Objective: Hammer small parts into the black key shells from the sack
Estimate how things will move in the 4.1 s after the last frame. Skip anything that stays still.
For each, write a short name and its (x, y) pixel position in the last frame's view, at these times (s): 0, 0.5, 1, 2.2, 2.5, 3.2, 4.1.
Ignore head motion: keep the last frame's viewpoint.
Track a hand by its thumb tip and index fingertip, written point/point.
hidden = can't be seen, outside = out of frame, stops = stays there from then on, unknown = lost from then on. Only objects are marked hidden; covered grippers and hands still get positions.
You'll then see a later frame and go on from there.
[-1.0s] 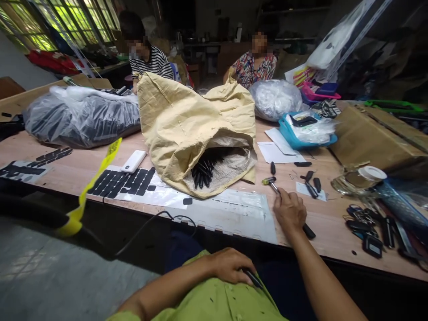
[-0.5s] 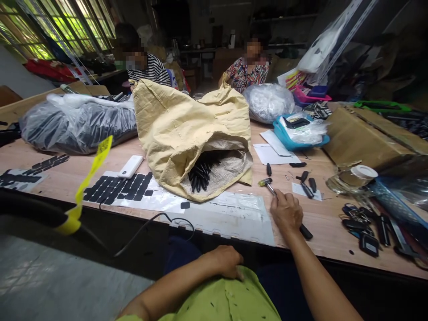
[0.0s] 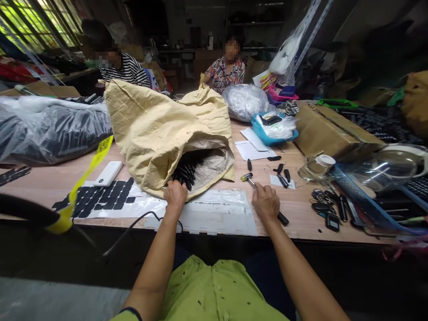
black key shell: hidden (223, 197) (221, 197) (222, 197) (225, 204) (231, 266) hidden
left hand: (182, 184)/(178, 185) (221, 200)/(222, 196) (221, 200)/(222, 197) (221, 199)/(223, 198) (224, 210)/(227, 207) (234, 269)/(231, 264) (218, 199)/(224, 191)

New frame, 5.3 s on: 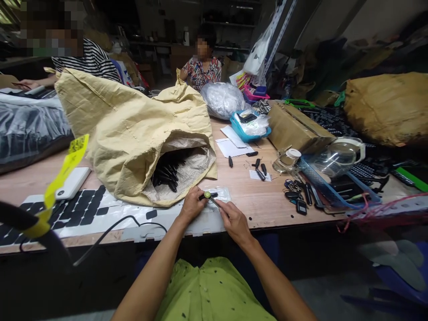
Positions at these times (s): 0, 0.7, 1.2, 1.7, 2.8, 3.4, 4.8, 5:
small yellow-faced hammer with black handle: (227, 213) (241, 193) (238, 193) (239, 194) (238, 192) (237, 196) (240, 191) (239, 190)
black key shell: (208, 195) (209, 196) (227, 243) hidden hidden hidden hidden hidden
left hand: (206, 198)/(209, 198) (209, 198)/(207, 197) (221, 245)/(221, 237) (215, 260)/(217, 253) (202, 198)/(202, 196) (205, 200)/(206, 195) (206, 197)/(206, 196) (207, 199)/(209, 199)
right hand: (222, 208)/(214, 199) (235, 188)/(229, 181) (231, 187)/(227, 180) (231, 188)/(227, 180) (230, 187)/(228, 181) (231, 192)/(226, 183) (233, 183)/(230, 178) (231, 184)/(229, 179)

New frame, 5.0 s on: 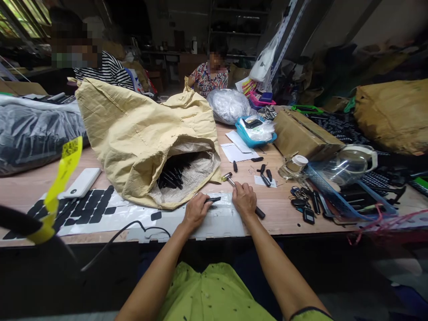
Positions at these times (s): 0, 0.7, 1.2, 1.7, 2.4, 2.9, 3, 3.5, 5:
black key shell: hidden hidden hidden hidden (171, 190) (192, 190) (206, 195) (208, 199) (211, 200)
left hand: (210, 203)/(212, 203) (213, 252)/(215, 239) (221, 270)/(227, 266) (167, 187)/(175, 182) (166, 194)/(171, 188) (190, 194)/(193, 190) (201, 198)/(205, 195) (210, 201)/(210, 198) (214, 206)/(213, 204)

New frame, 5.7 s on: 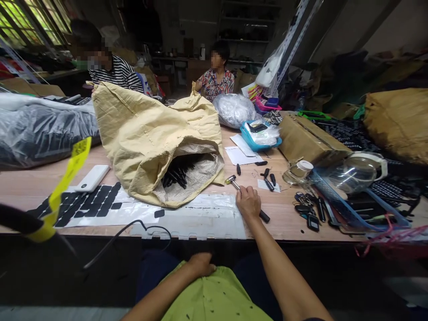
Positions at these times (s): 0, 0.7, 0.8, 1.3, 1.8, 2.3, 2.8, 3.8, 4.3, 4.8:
small yellow-faced hammer with black handle: (247, 198) (247, 198) (247, 199) (246, 198) (248, 198) (231, 217) (240, 209) (247, 194) stops
left hand: (217, 274)/(218, 263) (174, 172)/(170, 176) (175, 172)/(171, 174) (213, 202)/(212, 199) (211, 202)/(211, 199) (212, 202)/(212, 201) (213, 203)/(212, 201) (213, 197)/(211, 198) (212, 194)/(211, 198) (211, 193)/(210, 198)
right hand: (240, 191)/(239, 188) (239, 191)/(238, 189) (239, 191)/(238, 189) (238, 191)/(238, 189) (241, 192)/(237, 191) (226, 211)/(218, 202) (235, 203)/(229, 195) (239, 186)/(239, 184) stops

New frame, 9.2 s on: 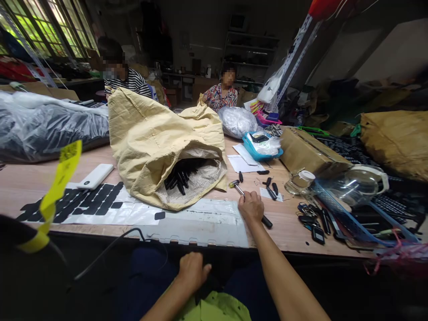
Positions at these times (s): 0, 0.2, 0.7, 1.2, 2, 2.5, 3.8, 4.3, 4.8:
small yellow-faced hammer with black handle: (250, 203) (250, 203) (248, 202) (248, 202) (250, 205) (232, 225) (251, 210) stops
black key shell: hidden hidden hidden (201, 195) (214, 204) (213, 204) (221, 228) hidden hidden
left hand: (212, 269)/(207, 265) (211, 230)/(207, 234) (183, 189)/(177, 185) (197, 197)/(199, 194) (213, 208)/(214, 204) (214, 207)/(214, 205) (221, 232)/(225, 227) unknown
right hand: (242, 196)/(242, 194) (242, 196)/(242, 194) (241, 195)/(240, 194) (241, 195)/(241, 194) (241, 199)/(238, 196) (227, 219)/(220, 207) (244, 201)/(242, 197) stops

